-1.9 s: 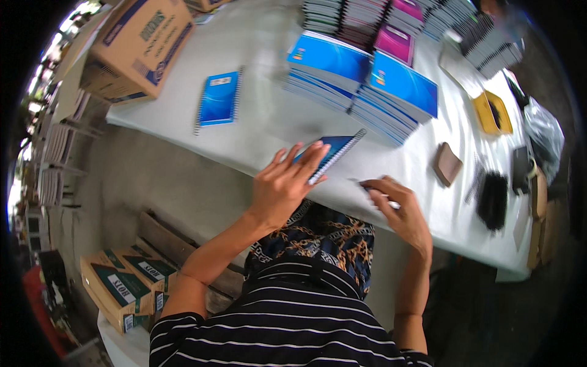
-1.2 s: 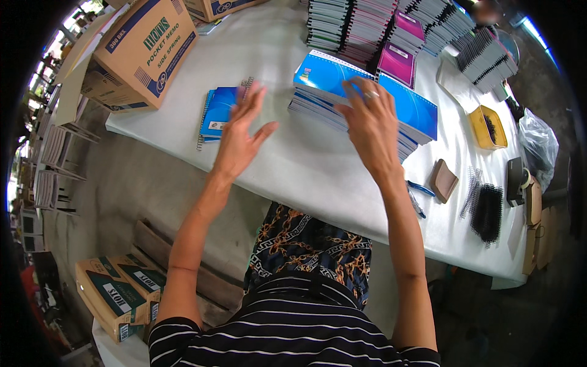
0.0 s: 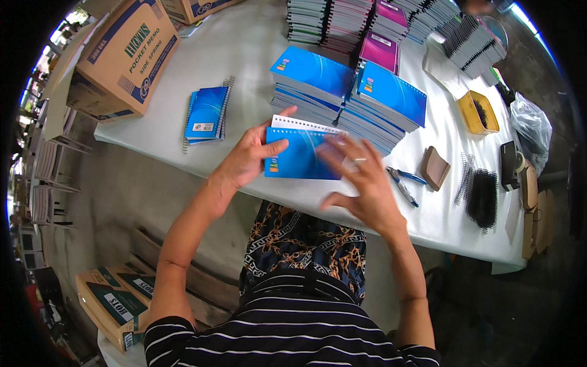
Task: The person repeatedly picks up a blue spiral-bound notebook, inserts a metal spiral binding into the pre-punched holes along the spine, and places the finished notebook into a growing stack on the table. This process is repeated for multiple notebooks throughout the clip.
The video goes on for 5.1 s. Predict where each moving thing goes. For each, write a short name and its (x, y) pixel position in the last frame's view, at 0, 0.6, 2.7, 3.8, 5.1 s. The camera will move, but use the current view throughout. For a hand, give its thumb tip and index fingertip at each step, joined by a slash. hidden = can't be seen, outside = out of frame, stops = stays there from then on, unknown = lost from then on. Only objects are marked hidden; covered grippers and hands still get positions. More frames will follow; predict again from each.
blue notebook: (303, 152) (338, 179) (337, 178) (350, 184) (360, 179)
brown rubbing pad: (434, 168) (434, 168) (434, 168) (390, 187) (387, 170)
metal spiral coil: hidden hidden (402, 199) (386, 205) (371, 183)
left hand: (288, 140)/(295, 112) (332, 184)/(316, 125) (352, 188)/(374, 158) (347, 193)/(366, 150) (354, 179)/(339, 117)
right hand: (329, 189)/(337, 142) (338, 186)/(349, 178) (374, 189)/(377, 181) (395, 195)/(370, 175) (394, 167)/(366, 158)

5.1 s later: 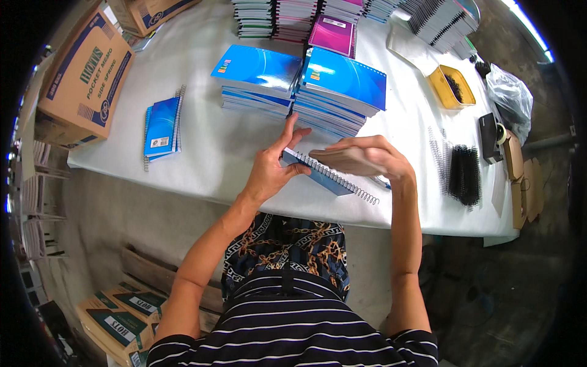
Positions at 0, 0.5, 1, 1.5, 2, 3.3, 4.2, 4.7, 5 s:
blue notebook: (320, 174) (319, 178) (321, 162) (321, 153) (284, 146) (147, 113) (158, 126) stops
blue notebook: (257, 67) (257, 67) (257, 67) (257, 67) (257, 67) (257, 67) (245, 146) (291, 178) (289, 174)
blue-handled pliers: (382, 181) (382, 181) (374, 163) (315, 191) (299, 201) (367, 170) stops
brown rubbing pad: (349, 161) (384, 157) (412, 162) stops
metal spiral coil: (334, 176) (327, 180) (328, 155) (327, 148) (294, 153) (162, 105) (174, 120) stops
left hand: (315, 174)/(293, 111) (307, 179)/(307, 129) (308, 162)/(311, 121) (304, 169)/(317, 135) (263, 173)/(277, 137) (122, 110)/(122, 91) (220, 126)/(241, 115) (281, 178)/(261, 120) (314, 184)/(330, 143)
right hand: (355, 158)/(326, 150) (386, 161)/(373, 145) (370, 170)/(370, 151) (310, 196)/(322, 175) (305, 198)/(305, 199) (162, 134)/(153, 117) (269, 172)/(255, 141) (305, 183)/(315, 171) (314, 184)/(323, 169)

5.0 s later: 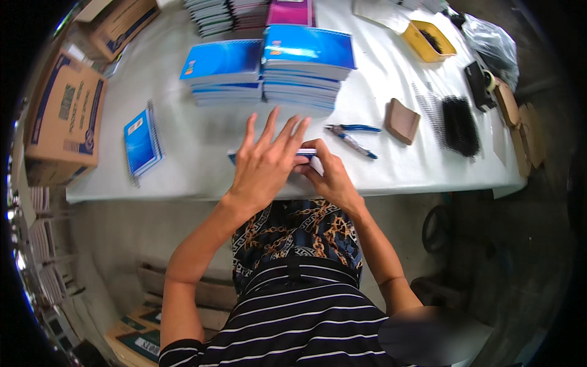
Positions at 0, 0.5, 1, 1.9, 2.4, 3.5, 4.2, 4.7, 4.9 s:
blue notebook: (273, 156) (277, 158) (275, 156) (273, 156) (272, 156) (289, 166) (284, 162) stops
brown rubbing pad: (402, 121) (402, 121) (402, 121) (402, 121) (402, 121) (334, 153) (328, 146) (310, 140) (307, 142)
metal spiral coil: hidden (418, 100) (418, 97) (348, 145) (343, 148) (355, 171) (319, 166) (314, 158) (309, 158)
left hand: (301, 162)/(307, 116) (293, 157)/(305, 120) (295, 155)/(304, 117) (297, 156)/(310, 118) (299, 156)/(309, 119) (292, 174)/(297, 129) (279, 169)/(283, 125) (281, 157)/(254, 102) (281, 157)/(255, 103)
right hand: (302, 162)/(307, 145) (412, 93)/(417, 92) (397, 97)/(396, 83) (323, 151)/(313, 143) (327, 151)/(325, 141) (339, 155)/(319, 149) (338, 148)/(307, 144) (331, 135)/(305, 133) (330, 130)/(301, 132)

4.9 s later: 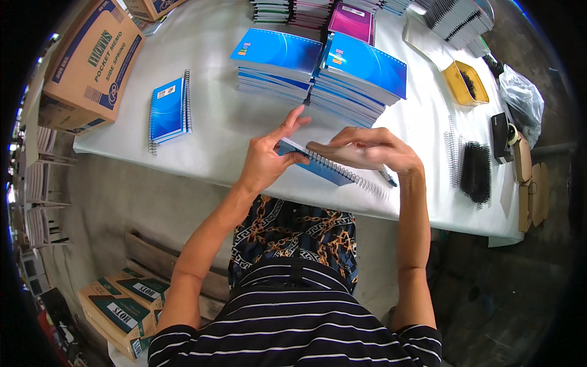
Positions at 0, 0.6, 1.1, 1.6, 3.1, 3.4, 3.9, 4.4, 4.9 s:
blue notebook: (317, 165) (322, 165) (326, 156) (316, 153) (179, 109) (167, 105) stops
blue notebook: (277, 50) (277, 50) (277, 50) (277, 50) (277, 50) (277, 50) (272, 52) (307, 155) (309, 161)
blue-handled pliers: (385, 173) (385, 173) (385, 173) (385, 173) (364, 146) (368, 143) (375, 146) stops
brown rubbing pad: (345, 155) (336, 147) (419, 151) stops
metal spiral coil: (347, 172) (329, 164) (329, 148) (323, 150) (189, 105) (183, 99) stops
left hand: (312, 162)/(301, 103) (315, 163)/(290, 100) (308, 161)/(319, 121) (308, 157)/(316, 124) (199, 130)/(182, 97) (198, 130)/(181, 98) (207, 119)/(213, 98) (288, 166)/(298, 112) (333, 171)/(347, 126)
right hand: (370, 150)/(339, 143) (340, 149)/(324, 139) (400, 155)/(404, 137) (325, 157)/(330, 145) (363, 151)/(364, 141) (355, 140)/(358, 124) (282, 81)/(274, 64) (330, 173)/(343, 143) (327, 170)/(329, 154)

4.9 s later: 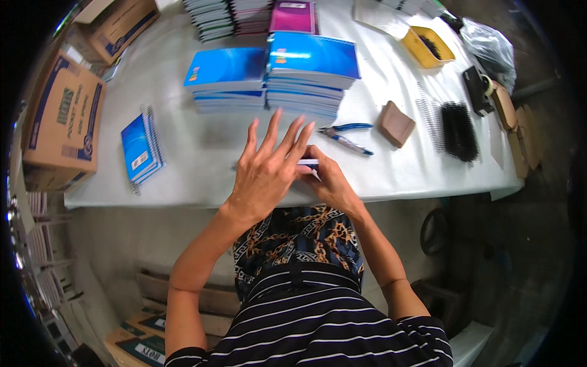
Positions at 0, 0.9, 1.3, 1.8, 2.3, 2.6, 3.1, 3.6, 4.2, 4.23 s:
blue notebook: (280, 166) (276, 164) (275, 164) (274, 165) (280, 180) (283, 179) (286, 184) (281, 169) (285, 152) (285, 154)
brown rubbing pad: (396, 124) (396, 124) (396, 124) (396, 124) (394, 121) (338, 156) (339, 168) (330, 164) (324, 145) (327, 146)
metal spiral coil: hidden (353, 151) (349, 154) (351, 159) (349, 181) (346, 168) (345, 184) (336, 175) (338, 160) (338, 163)
left hand: (306, 170)/(308, 123) (305, 167)/(310, 127) (305, 167)/(314, 129) (303, 168)/(313, 133) (308, 191)/(325, 155) (295, 185)/(304, 139) (294, 188)/(299, 148) (285, 181)/(286, 137) (285, 162)/(284, 119) (283, 164)/(284, 123)
right hand: (303, 170)/(301, 154) (336, 149)/(331, 141) (321, 159)/(317, 152) (325, 163)/(330, 151) (388, 137)/(389, 116) (349, 170)/(325, 154) (347, 175)/(318, 162) (331, 167)/(308, 154) (334, 149)/(308, 141) (339, 149)/(309, 143)

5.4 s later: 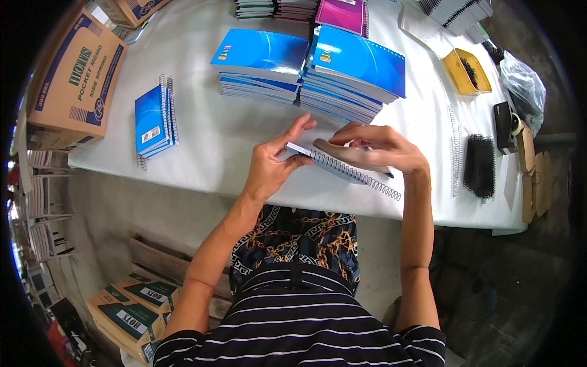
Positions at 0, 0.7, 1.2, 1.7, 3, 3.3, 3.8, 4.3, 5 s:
blue notebook: (327, 163) (329, 165) (326, 152) (328, 150) (136, 105) (163, 115) (148, 120) stops
blue notebook: (260, 50) (260, 50) (260, 50) (260, 50) (260, 50) (260, 50) (263, 53) (277, 143) (310, 165)
blue-handled pliers: (382, 167) (382, 167) (385, 148) (323, 190) (377, 159) stops
brown rubbing pad: (351, 155) (379, 153) (422, 158) stops
metal spiral coil: (356, 174) (339, 168) (332, 145) (334, 142) (134, 102) (185, 102) (167, 109) stops
left hand: (316, 164)/(306, 113) (316, 167)/(315, 120) (309, 163)/(314, 128) (311, 169)/(313, 132) (101, 119)/(106, 83) (153, 114)/(147, 98) (153, 100)/(145, 81) (254, 138)/(265, 107) (291, 164)/(261, 112)
right hand: (365, 163)/(337, 144) (391, 162)/(378, 137) (374, 153)/(378, 132) (318, 198)/(324, 175) (156, 129)/(150, 91) (181, 130)/(168, 107) (289, 75)/(265, 50) (303, 167)/(321, 117) (322, 169)/(331, 158)

